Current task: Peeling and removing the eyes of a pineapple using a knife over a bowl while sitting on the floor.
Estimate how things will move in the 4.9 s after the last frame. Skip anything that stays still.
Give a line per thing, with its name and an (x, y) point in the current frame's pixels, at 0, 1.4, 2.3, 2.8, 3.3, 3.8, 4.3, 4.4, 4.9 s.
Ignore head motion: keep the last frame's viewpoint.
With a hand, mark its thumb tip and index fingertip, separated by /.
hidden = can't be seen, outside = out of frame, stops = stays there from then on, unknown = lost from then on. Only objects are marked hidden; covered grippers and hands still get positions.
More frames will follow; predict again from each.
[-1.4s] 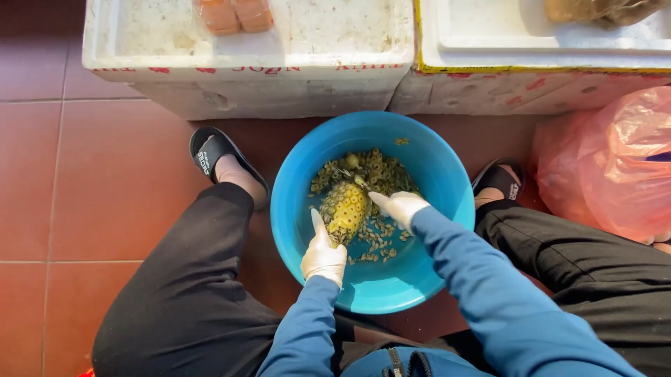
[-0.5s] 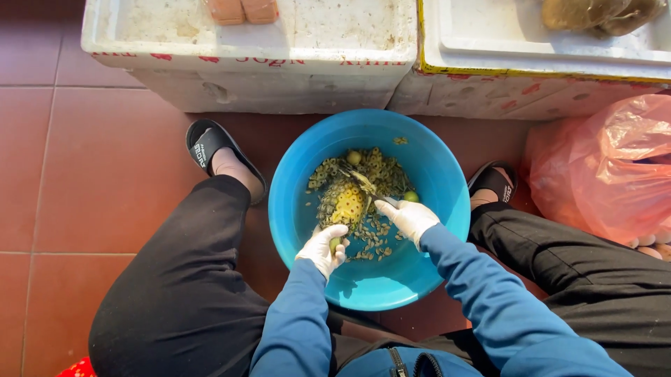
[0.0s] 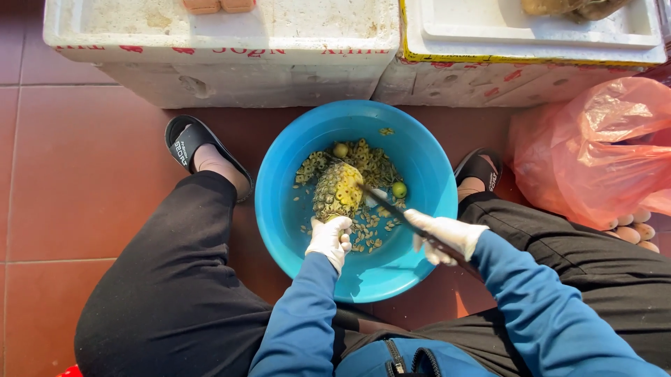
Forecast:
long knife with red handle: (398, 215) (370, 208) (385, 177) (365, 211) (363, 209) (361, 194) (359, 182) (350, 174) (366, 212)
left hand: (350, 222)/(314, 217) (347, 219)/(329, 225) (348, 219)/(331, 224) (342, 217)/(316, 219) (344, 217)/(314, 219) (344, 218)/(312, 218) (344, 219)/(312, 218) (342, 222)/(312, 218) (340, 220)/(322, 221)
right hand: (408, 209)/(418, 250) (368, 216)/(394, 220) (385, 183)/(398, 214) (367, 219)/(396, 229) (365, 218)/(391, 229) (361, 205)/(386, 216) (368, 200)/(368, 190) (356, 180)/(373, 190) (370, 223)/(391, 226)

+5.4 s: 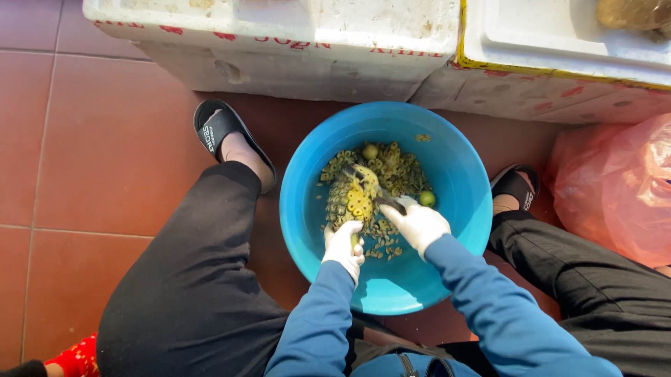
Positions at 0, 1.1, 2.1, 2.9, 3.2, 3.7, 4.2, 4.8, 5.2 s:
pineapple: (352, 197) (350, 194) (349, 195) (348, 190) (356, 191) (347, 205) (346, 205) (340, 218) (340, 221)
long knife with red handle: (383, 197) (391, 183) (381, 196) (392, 197) (424, 192) (439, 219) (484, 204) (489, 216) (550, 237)
left hand: (358, 225)/(337, 222) (353, 212)/(350, 222) (347, 209)/(351, 223) (342, 206)/(351, 220) (354, 206)/(357, 219) (358, 230)/(324, 228) (353, 235)/(313, 221) (343, 248)/(307, 231) (344, 259)/(304, 232)
right hand: (380, 200)/(399, 212) (383, 188)/(401, 206) (381, 200)/(396, 218) (392, 208)/(401, 235) (424, 211)/(439, 235) (459, 250)/(465, 202) (517, 224)/(510, 168) (510, 223)/(514, 203) (583, 249)/(593, 255)

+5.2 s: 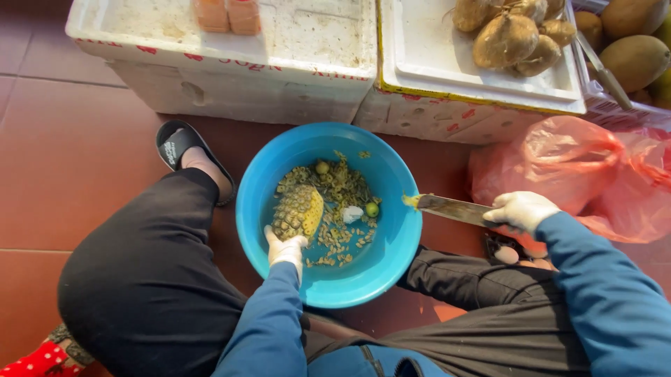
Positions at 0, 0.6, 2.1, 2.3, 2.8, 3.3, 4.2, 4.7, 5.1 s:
pineapple: (299, 214) (300, 209) (300, 207) (299, 209) (300, 209) (304, 207) (303, 203) (301, 199) (301, 198)
long knife with red handle: (467, 213) (470, 198) (439, 201) (460, 205) (450, 192) (441, 197) (354, 221) (373, 207) (453, 181)
left hand: (302, 245)/(265, 226) (305, 239)/(269, 225) (307, 234)/(272, 223) (306, 235)/(271, 225) (306, 241)/(269, 226) (315, 237)/(279, 226) (315, 229)/(273, 222) (314, 221)/(274, 218) (314, 223)/(275, 219)
right hand: (489, 218)/(498, 223) (493, 214)/(498, 214) (451, 198)/(452, 201) (475, 201)/(474, 203) (482, 211)/(472, 176) (457, 219)/(462, 181) (370, 238)/(379, 234) (373, 234)/(392, 223) (473, 200)/(469, 160)

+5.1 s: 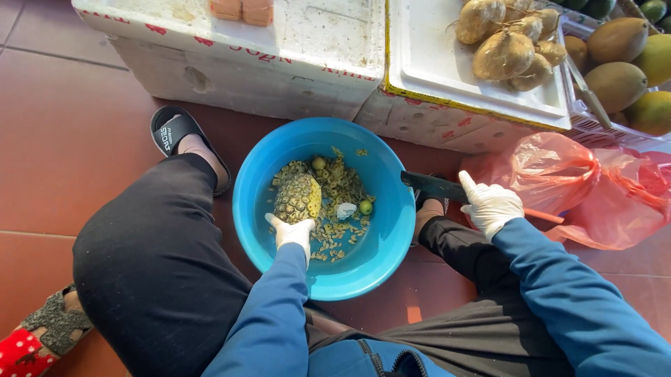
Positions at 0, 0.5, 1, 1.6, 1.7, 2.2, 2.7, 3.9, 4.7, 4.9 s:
long knife with red handle: (448, 191) (403, 209) (333, 229) (326, 219) (324, 217) (327, 209) (315, 200) (325, 203) (335, 178) (327, 198)
right hand: (465, 210)/(464, 171) (412, 225)/(418, 197) (337, 241)/(347, 235) (329, 228)/(349, 232) (328, 225)/(347, 228) (325, 209)/(340, 224) (328, 220)/(319, 211) (327, 205)/(346, 226) (344, 177)/(340, 206) (347, 222)/(333, 207)

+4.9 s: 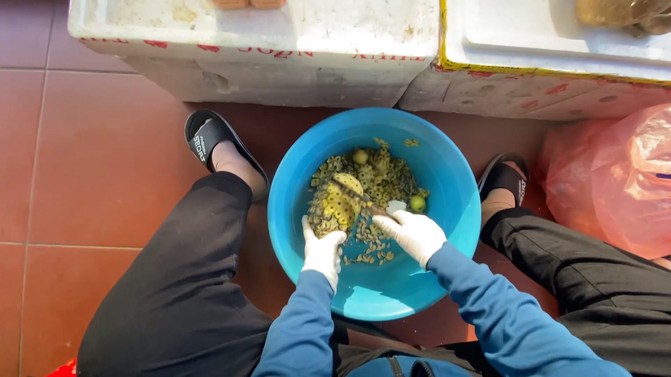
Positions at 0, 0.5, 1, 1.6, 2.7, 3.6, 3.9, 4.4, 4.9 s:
pineapple: (337, 204) (336, 205) (338, 206) (335, 223) (344, 213) stops
long knife with red handle: (368, 205) (366, 223) (359, 204) (371, 195) (370, 229) (373, 238) (363, 228) (364, 217) (367, 207)
left hand: (341, 236)/(307, 219) (343, 235)/(307, 223) (347, 238)/(309, 221) (342, 256)/(304, 242) (346, 242)/(309, 225) (348, 247)/(312, 227) (347, 250)/(313, 227) (344, 249)/(310, 225) (342, 250)/(307, 224)
right hand: (393, 232)/(376, 216) (367, 235)/(390, 240) (362, 211)/(384, 221) (377, 213)/(394, 206) (381, 256)/(408, 249) (373, 256)/(406, 250) (360, 241)/(392, 234) (385, 242)/(365, 227) (365, 216)/(387, 217)

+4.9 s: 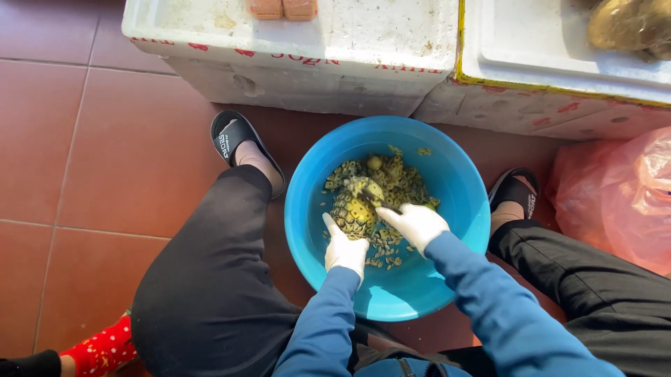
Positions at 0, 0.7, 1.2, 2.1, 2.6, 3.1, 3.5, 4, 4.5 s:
long knife with red handle: (382, 204) (378, 192) (379, 189) (378, 208) (375, 206) (388, 202) (374, 205) (368, 196) (373, 191)
left hand: (356, 244)/(324, 219) (356, 248)/(326, 215) (353, 252)/(322, 217) (363, 237)/(324, 218) (364, 237)/(323, 217) (357, 239)/(326, 222) (359, 236)/(328, 225) (357, 232)/(328, 225) (356, 230)/(330, 222)
right hand: (380, 211)/(400, 216) (387, 193)/(400, 210) (387, 187)/(398, 220) (377, 220)/(402, 220) (375, 215)/(400, 215) (386, 214)/(403, 230) (375, 217)/(396, 226) (368, 207)/(390, 209) (373, 201)/(394, 209)

